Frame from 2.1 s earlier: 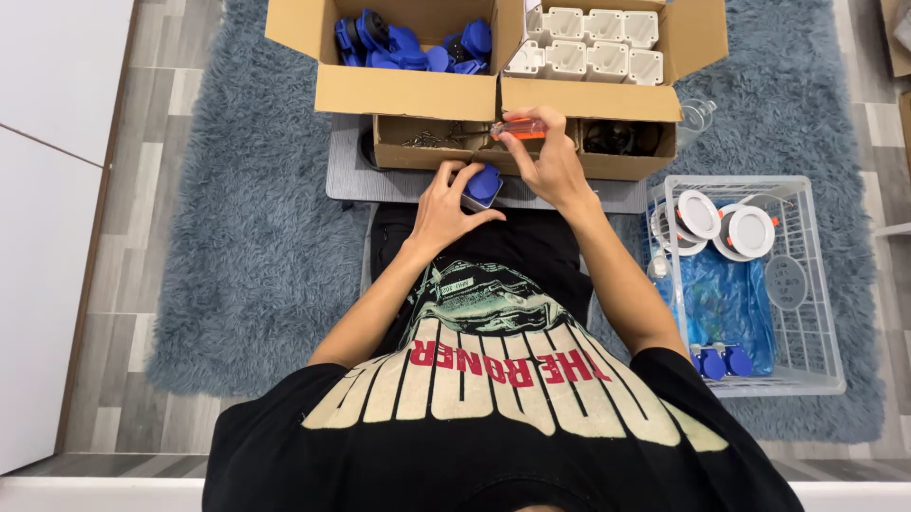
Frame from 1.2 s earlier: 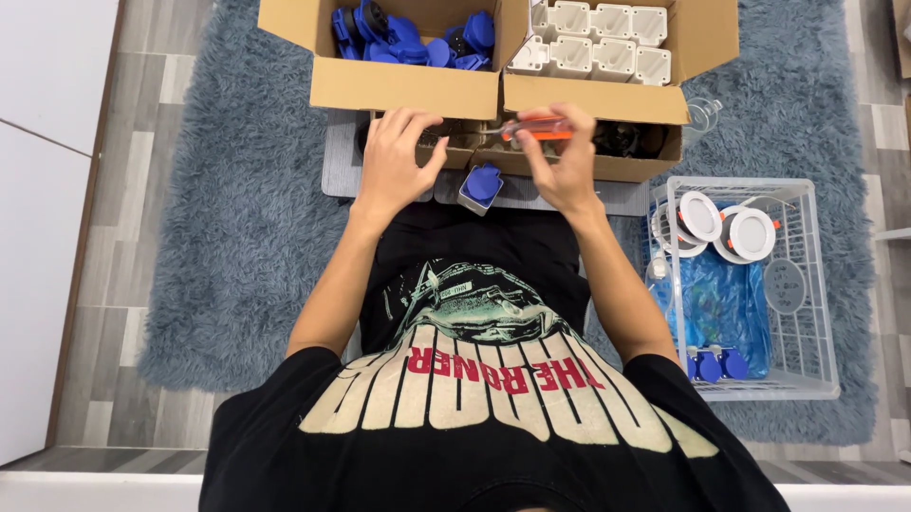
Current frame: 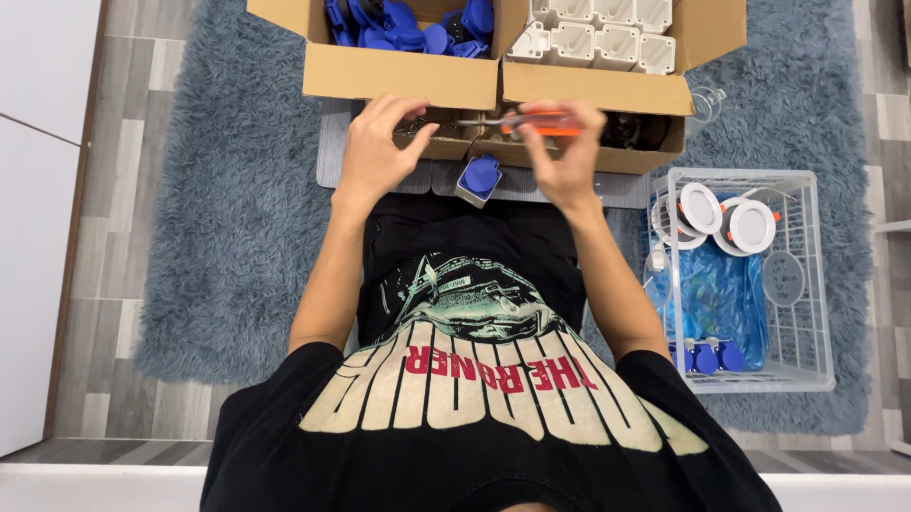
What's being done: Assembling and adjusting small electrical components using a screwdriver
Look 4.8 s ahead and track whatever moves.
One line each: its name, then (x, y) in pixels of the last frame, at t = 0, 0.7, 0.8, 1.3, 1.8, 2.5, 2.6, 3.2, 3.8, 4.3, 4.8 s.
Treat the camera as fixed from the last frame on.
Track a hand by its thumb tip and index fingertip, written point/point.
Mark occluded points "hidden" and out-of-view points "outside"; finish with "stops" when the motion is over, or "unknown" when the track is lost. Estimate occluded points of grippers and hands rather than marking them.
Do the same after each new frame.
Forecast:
orange-handled screwdriver: (515, 124) (497, 125) (501, 124) (545, 116) (550, 117) (551, 120) (551, 121) (555, 124) (555, 136) (554, 127) (560, 111)
small metal screw: hidden hidden hidden hidden hidden hidden hidden (432, 129) (435, 147) (466, 168) (495, 162)
left hand: (433, 125)/(429, 105) (433, 124)/(432, 112) (433, 124)/(432, 111) (429, 127)/(432, 113) (430, 129)/(433, 121) (423, 127)/(428, 116) (423, 127)/(428, 113) (426, 139)/(434, 125) (431, 156)/(435, 145) (464, 180)/(466, 166) (480, 202)/(476, 165)
right hand: (518, 120)/(557, 97) (497, 127)/(524, 103) (505, 126)/(530, 101) (564, 114)/(606, 91) (573, 113)/(613, 92) (574, 116)/(615, 94) (573, 117)/(615, 94) (580, 119)/(622, 96) (580, 132)/(626, 106) (568, 119)/(644, 57) (566, 97)/(611, 40)

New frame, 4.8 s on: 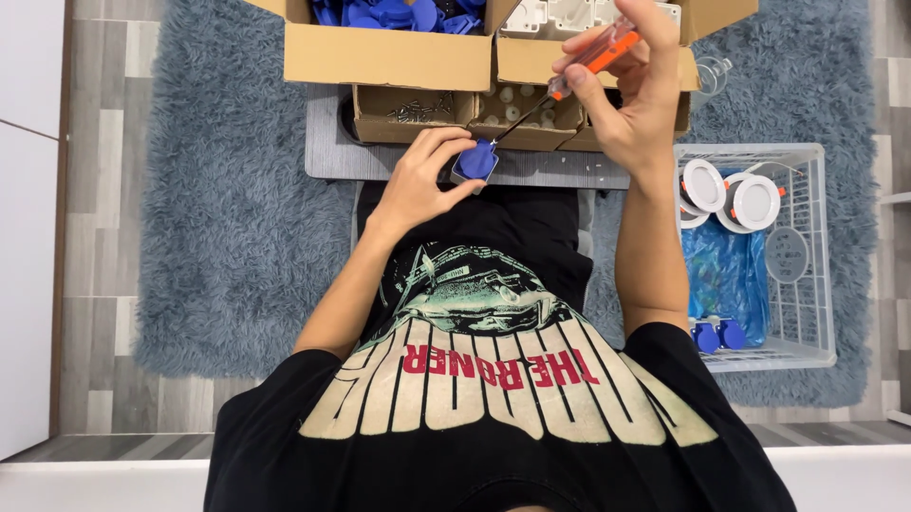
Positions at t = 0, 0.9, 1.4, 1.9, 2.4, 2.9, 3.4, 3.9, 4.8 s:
orange-handled screwdriver: (562, 85) (560, 93) (542, 100) (527, 88) (523, 96) (526, 89) (533, 91) (528, 107) (523, 109)
right hand: (569, 68)/(620, 2) (565, 73)/(595, 45) (539, 91)/(566, 27) (507, 91)/(527, 20) (529, 103)/(517, 23) (506, 76)/(518, 17) (499, 74)/(529, 24) (554, 108)/(526, 28) (549, 112)/(512, 40)

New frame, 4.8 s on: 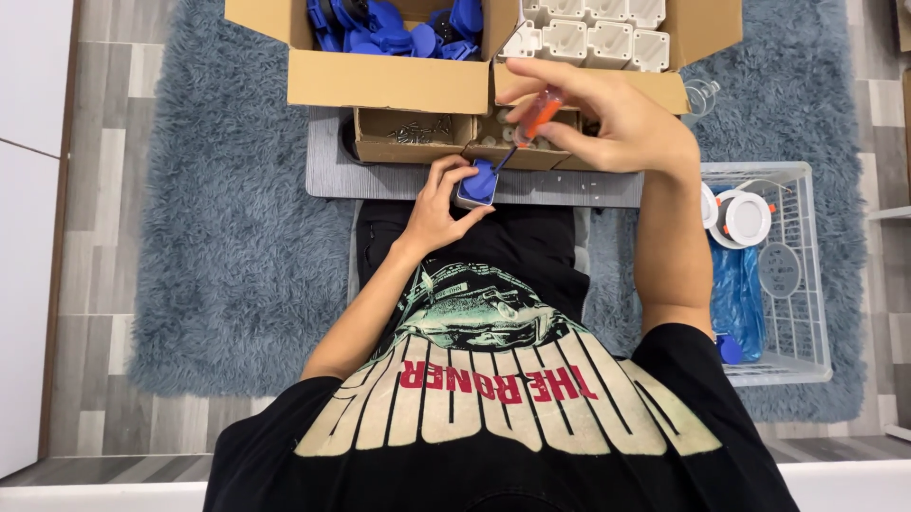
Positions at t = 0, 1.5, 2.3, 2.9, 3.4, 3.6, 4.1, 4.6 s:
orange-handled screwdriver: (525, 131) (537, 125) (569, 207) (593, 235) (535, 243) (597, 236) (844, 269) (784, 244)
left hand: (489, 209)/(474, 171) (487, 208)/(472, 169) (490, 210)/(473, 169) (594, 273)/(593, 220) (532, 272)/(538, 211) (435, 203)/(412, 227) (71, 194)/(86, 229) outside/(9, 282)
right hand: (549, 134)/(515, 68) (514, 112)/(519, 77) (594, 173)/(583, 195) (507, 256)/(529, 260) (503, 249)/(523, 263) (565, 206)/(589, 239) (841, 225)/(836, 264) unknown

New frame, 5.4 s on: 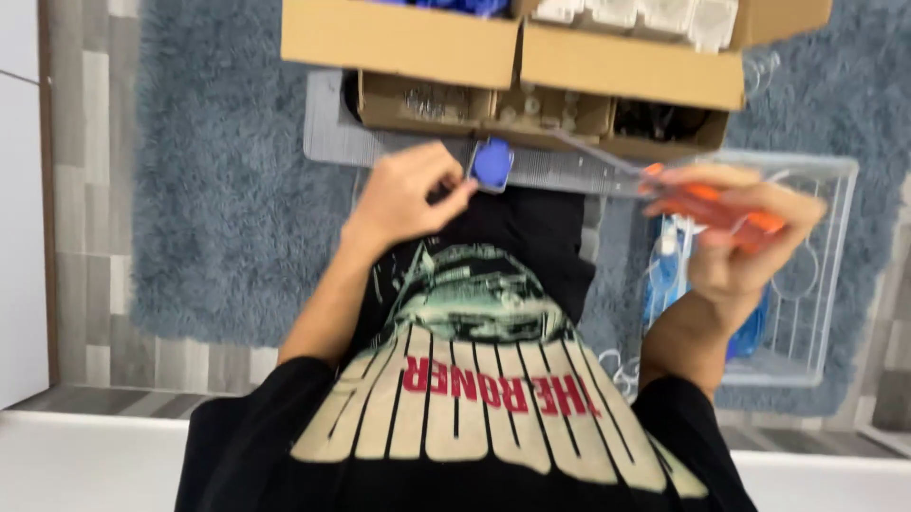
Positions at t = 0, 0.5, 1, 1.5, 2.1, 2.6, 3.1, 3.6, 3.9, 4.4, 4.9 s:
orange-handled screwdriver: (660, 181) (511, 138) (498, 112) (501, 111) (587, 136) (593, 134) (601, 133) (592, 141) (592, 143) stops
small metal screw: hidden hidden hidden hidden (444, 106) (440, 112) (427, 91) (445, 118) (448, 124) (453, 134) (449, 132)
left hand: (468, 179)/(451, 184) (492, 192)/(492, 160) (497, 184)/(496, 159) (496, 185)/(490, 155) (452, 123)/(442, 81) (439, 112)/(450, 101) (429, 88)/(433, 81) (442, 118)/(448, 116) (440, 120)/(448, 120) (445, 132)/(459, 128) (446, 133)/(456, 123)
right hand: (696, 228)/(737, 189) (523, 166)/(552, 154) (504, 125)/(521, 112) (507, 124)/(528, 112) (632, 149)/(668, 138) (642, 147)/(675, 134) (647, 146)/(680, 132) (640, 151)/(674, 135) (638, 154)/(674, 136) (633, 157)/(666, 139) (641, 160)/(676, 141)

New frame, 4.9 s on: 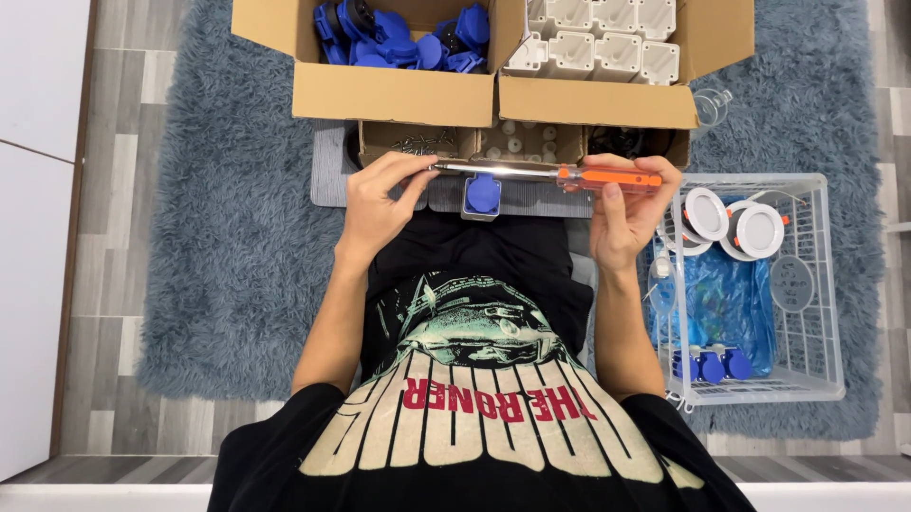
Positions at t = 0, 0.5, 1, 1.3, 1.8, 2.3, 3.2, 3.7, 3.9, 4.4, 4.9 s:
orange-handled screwdriver: (568, 175) (570, 183) (585, 167) (580, 158) (547, 177) (523, 188) (521, 187) (521, 190) (522, 202) (516, 202) (521, 190)
small metal screw: (434, 166) (442, 178) (467, 192) (499, 191) (493, 208) hidden hidden hidden hidden hidden hidden
left hand: (432, 168)/(440, 158) (441, 182)/(447, 176) (461, 202)/(467, 188) (486, 221)/(480, 182) (494, 217)/(490, 193) stops
right hand: (614, 183)/(645, 165) (617, 187)/(649, 164) (624, 161)/(697, 106) (607, 147)/(665, 101) (566, 173)/(601, 124) (533, 193)/(538, 141) (524, 193)/(517, 143) (505, 209)/(515, 137) (545, 204)/(508, 160) (515, 212)/(512, 176) (519, 199)/(506, 143)

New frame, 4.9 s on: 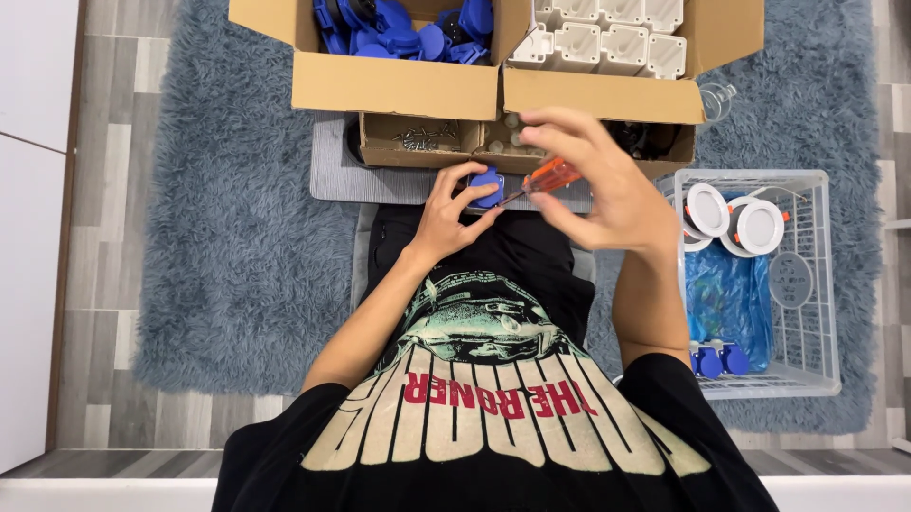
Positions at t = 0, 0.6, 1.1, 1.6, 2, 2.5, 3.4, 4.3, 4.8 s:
right hand: (531, 191)/(521, 135) (503, 156)/(542, 116) (533, 179)/(535, 121) (500, 162)/(544, 115) (529, 196)/(520, 153) (492, 169)/(532, 120) (507, 162)/(536, 117) (507, 162)/(536, 113) (549, 194)/(524, 136)

